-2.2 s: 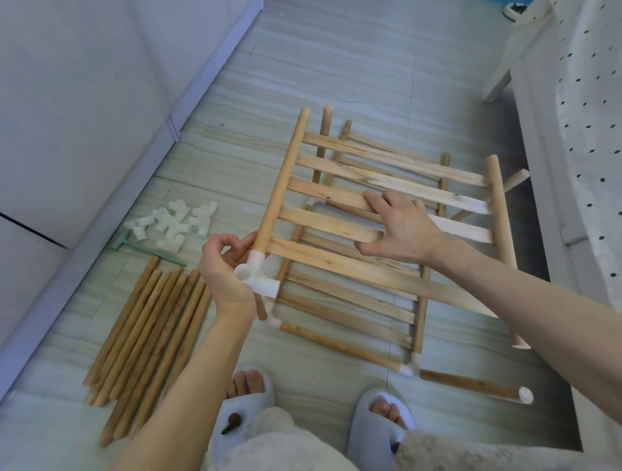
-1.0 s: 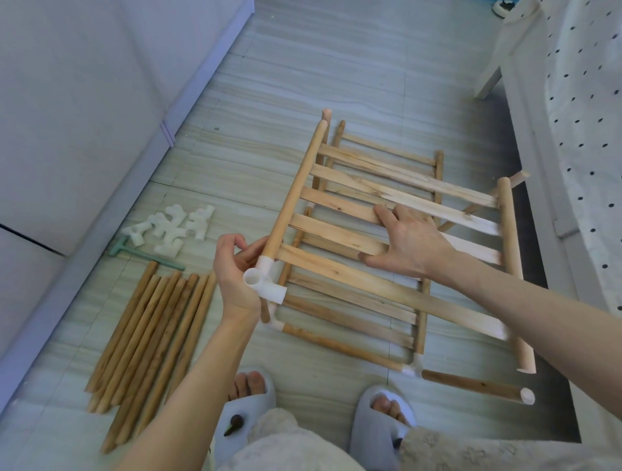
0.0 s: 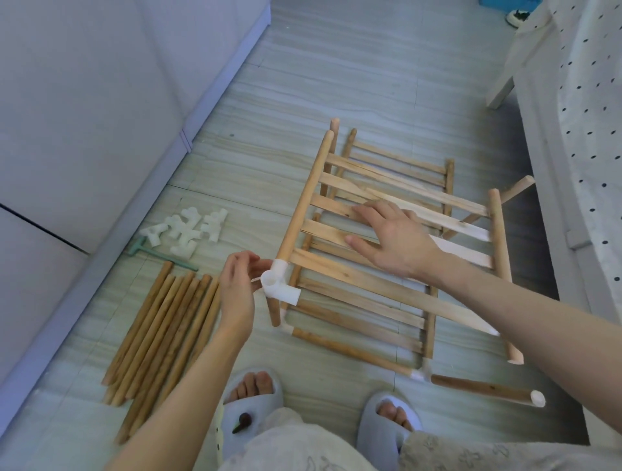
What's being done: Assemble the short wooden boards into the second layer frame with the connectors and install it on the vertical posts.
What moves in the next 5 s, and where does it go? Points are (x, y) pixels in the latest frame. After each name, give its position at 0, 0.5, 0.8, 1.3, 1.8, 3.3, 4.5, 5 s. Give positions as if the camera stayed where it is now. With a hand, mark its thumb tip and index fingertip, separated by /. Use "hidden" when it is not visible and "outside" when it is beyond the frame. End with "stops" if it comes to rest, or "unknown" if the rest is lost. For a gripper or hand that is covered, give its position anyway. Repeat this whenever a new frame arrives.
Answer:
slatted wooden shelf panel: (394, 245) (388, 235) (385, 233) (392, 235) (395, 227) (389, 238) (395, 246) (393, 251)
white plastic corner connector: (185, 249) (185, 249) (183, 238) (235, 189) (313, 111) (346, 105) (340, 111) (331, 116)
left hand: (246, 258)/(257, 259) (201, 275)/(190, 261) (189, 256)/(185, 235) (225, 194)/(226, 191) (301, 129)/(306, 109) (331, 129)/(332, 128) (333, 132)/(328, 116) (342, 141)/(326, 134)
right hand: (346, 234)/(352, 206) (260, 220)/(258, 207) (274, 210)/(274, 203) (290, 192)/(283, 184) (318, 110)/(313, 115) (353, 104)/(344, 98) (346, 112)/(340, 104) (335, 118)/(324, 114)

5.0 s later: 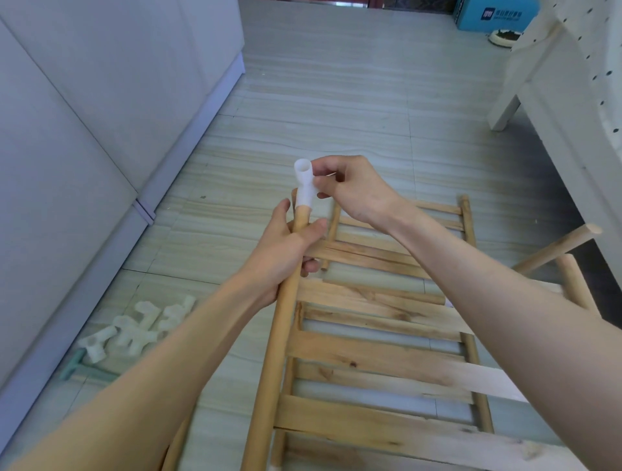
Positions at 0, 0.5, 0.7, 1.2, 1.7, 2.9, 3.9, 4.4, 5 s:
slatted wooden shelf panel: (423, 374) (425, 376) (427, 378) (439, 379) (446, 378) (454, 383) (455, 389) (450, 380) (453, 391)
white plastic corner connector: (304, 183) (304, 186) (304, 193) (307, 204) (312, 205) (317, 215) (316, 226) (309, 221) (310, 234)
left hand: (324, 213)/(303, 200) (307, 217)/(321, 242) (303, 215)/(318, 239) (276, 209)/(298, 229) (302, 226)/(315, 213) (297, 227)/(315, 223) (311, 183)/(337, 220) (316, 193)/(324, 198) (301, 198)/(309, 198)
right hand: (313, 180)/(297, 177) (315, 185)/(296, 181) (306, 193)/(291, 198) (295, 188)/(296, 208) (305, 190)/(304, 207) (308, 204)/(307, 221) (320, 218)/(322, 220) (318, 217)/(322, 219) (318, 222)/(321, 223)

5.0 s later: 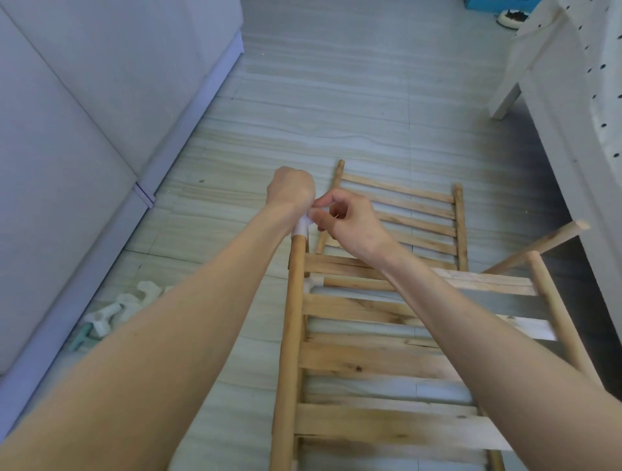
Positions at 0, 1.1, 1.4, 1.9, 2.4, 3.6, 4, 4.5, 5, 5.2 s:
slatted wooden shelf panel: (426, 367) (436, 364) (440, 356) (432, 308) (437, 305) (426, 333) stops
white plastic corner connector: (302, 221) (309, 221) (311, 215) (322, 183) stops
left hand: (294, 187)/(303, 187) (297, 186)/(323, 213) (295, 190)/(321, 202) (163, 297)/(187, 292) outside/(152, 461) outside/(94, 443) unknown
right hand: (309, 211)/(311, 213) (288, 259)/(306, 273) (292, 252)/(309, 266) (273, 277)/(303, 228) (247, 340)/(262, 319) outside/(224, 422) outside outside outside outside

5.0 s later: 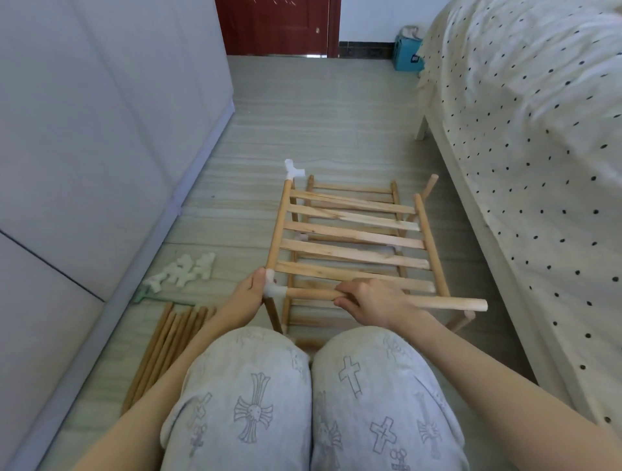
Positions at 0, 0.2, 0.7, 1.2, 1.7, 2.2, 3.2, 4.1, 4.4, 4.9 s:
slatted wooden shelf panel: (355, 238) (355, 238) (355, 238) (355, 238) (355, 238) (358, 241) (355, 239) (368, 234) stops
round wooden rod: (384, 299) (380, 303) (371, 303) (366, 299) (360, 299) stops
white plastic corner connector: (201, 270) (201, 270) (201, 270) (201, 270) (201, 270) (201, 270) (224, 255) (456, 220) (491, 271) (474, 299)
left hand: (261, 268)/(277, 280) (259, 271)/(276, 277) (267, 270)/(280, 272) (262, 270)/(278, 275) (256, 271)/(271, 277) (210, 289)/(204, 274) (219, 247)/(220, 241) (456, 188)/(449, 200) (451, 249)/(448, 253) (429, 304)/(429, 294)
right hand: (334, 294)/(335, 291) (329, 297)/(329, 285) (321, 304)/(327, 294) (313, 293)/(320, 297) (308, 272)/(305, 268) (253, 222)/(252, 209) (260, 227)/(258, 224) (452, 226)/(458, 206) (491, 267)/(496, 284) (471, 291)/(477, 301)

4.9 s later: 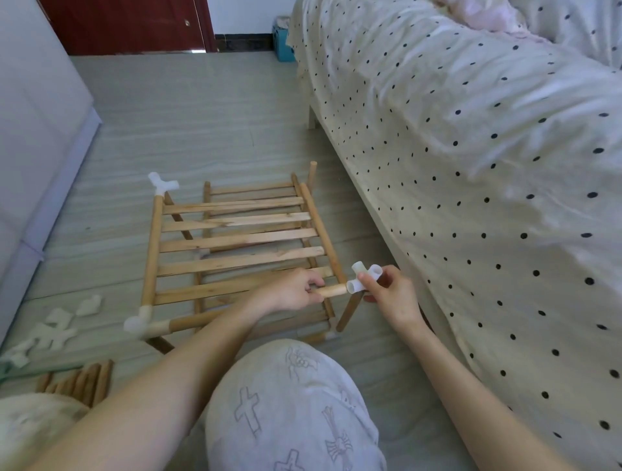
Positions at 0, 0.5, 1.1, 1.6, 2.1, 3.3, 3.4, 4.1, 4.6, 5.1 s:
slatted wooden shelf panel: (238, 240) (238, 240) (238, 240) (238, 240) (238, 240) (246, 233) (244, 228) (238, 231) (238, 229) (238, 225)
white plastic corner connector: (144, 324) (144, 324) (144, 324) (144, 324) (144, 324) (125, 286) (125, 277) (121, 282) (122, 287) (124, 280)
white plastic corner connector: (161, 185) (161, 185) (161, 185) (161, 185) (161, 185) (184, 165) (189, 161) (187, 160) (180, 156) (182, 155)
round wooden rod: (258, 306) (256, 306) (250, 307) (245, 307) (240, 315) (223, 297) (220, 292) (220, 296) (220, 301) (222, 292)
white plastic corner connector: (363, 278) (363, 279) (348, 280) (344, 284) (340, 297) (322, 297) (317, 295) (316, 301) (317, 302) (317, 292)
left hand: (325, 294)/(326, 282) (330, 296)/(331, 283) (328, 297)/(325, 294) (325, 297)/(327, 290) (326, 302)/(329, 313) (306, 292)/(309, 299) (301, 288)/(302, 296) (302, 293)/(302, 301) (302, 297)/(302, 302) (302, 289)/(301, 298)
right hand: (359, 271)/(365, 279) (357, 272)/(371, 280) (361, 264)/(359, 286) (366, 288)/(354, 277) (345, 312)/(340, 300) (319, 274)/(314, 302) (316, 272)/(310, 298) (316, 277)/(310, 293) (317, 278)/(309, 292) (327, 305)/(313, 300)

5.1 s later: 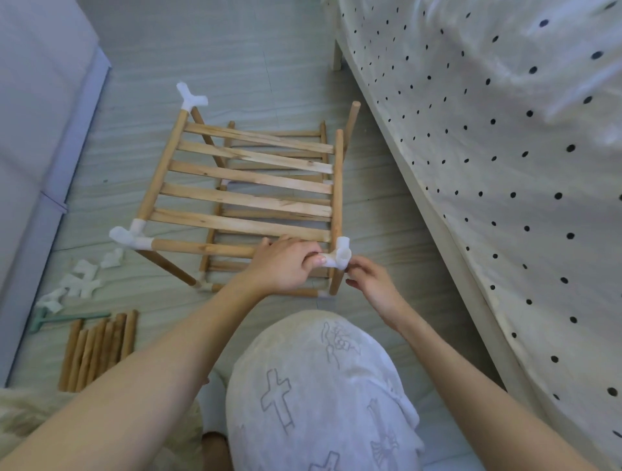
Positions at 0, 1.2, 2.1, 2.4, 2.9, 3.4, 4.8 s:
slatted wooden shelf panel: (250, 179) (254, 177) (208, 178) (202, 178) (205, 177) (203, 185) (203, 189)
wooden rack base with upright posts: (270, 228) (270, 228) (229, 230) (219, 231) (205, 244) (199, 249) (184, 241)
white plastic corner connector: (131, 237) (149, 231) (82, 133) (73, 129) (73, 133) (79, 132) (80, 135)
white plastic corner connector: (191, 98) (204, 101) (238, 82) (236, 85) (246, 97) (256, 106) (245, 114)
round wooden rod: (236, 252) (242, 253) (111, 197) (104, 195) (89, 201) (92, 199) (100, 195)
white plastic corner connector: (338, 255) (339, 258) (148, 265) (142, 264) (109, 274) (107, 274) (113, 278)
left hand: (322, 252)/(320, 261) (322, 240)/(312, 259) (156, 240)/(144, 251) (139, 242)/(152, 230) (108, 260)/(127, 269) (108, 263)/(120, 266) (122, 236)/(139, 246)
right hand: (348, 270)/(333, 264) (324, 272)/(327, 278) (244, 256)/(225, 238) (209, 259)/(204, 243) (181, 263)/(185, 253) (163, 273)/(174, 262) (167, 275)/(182, 266)

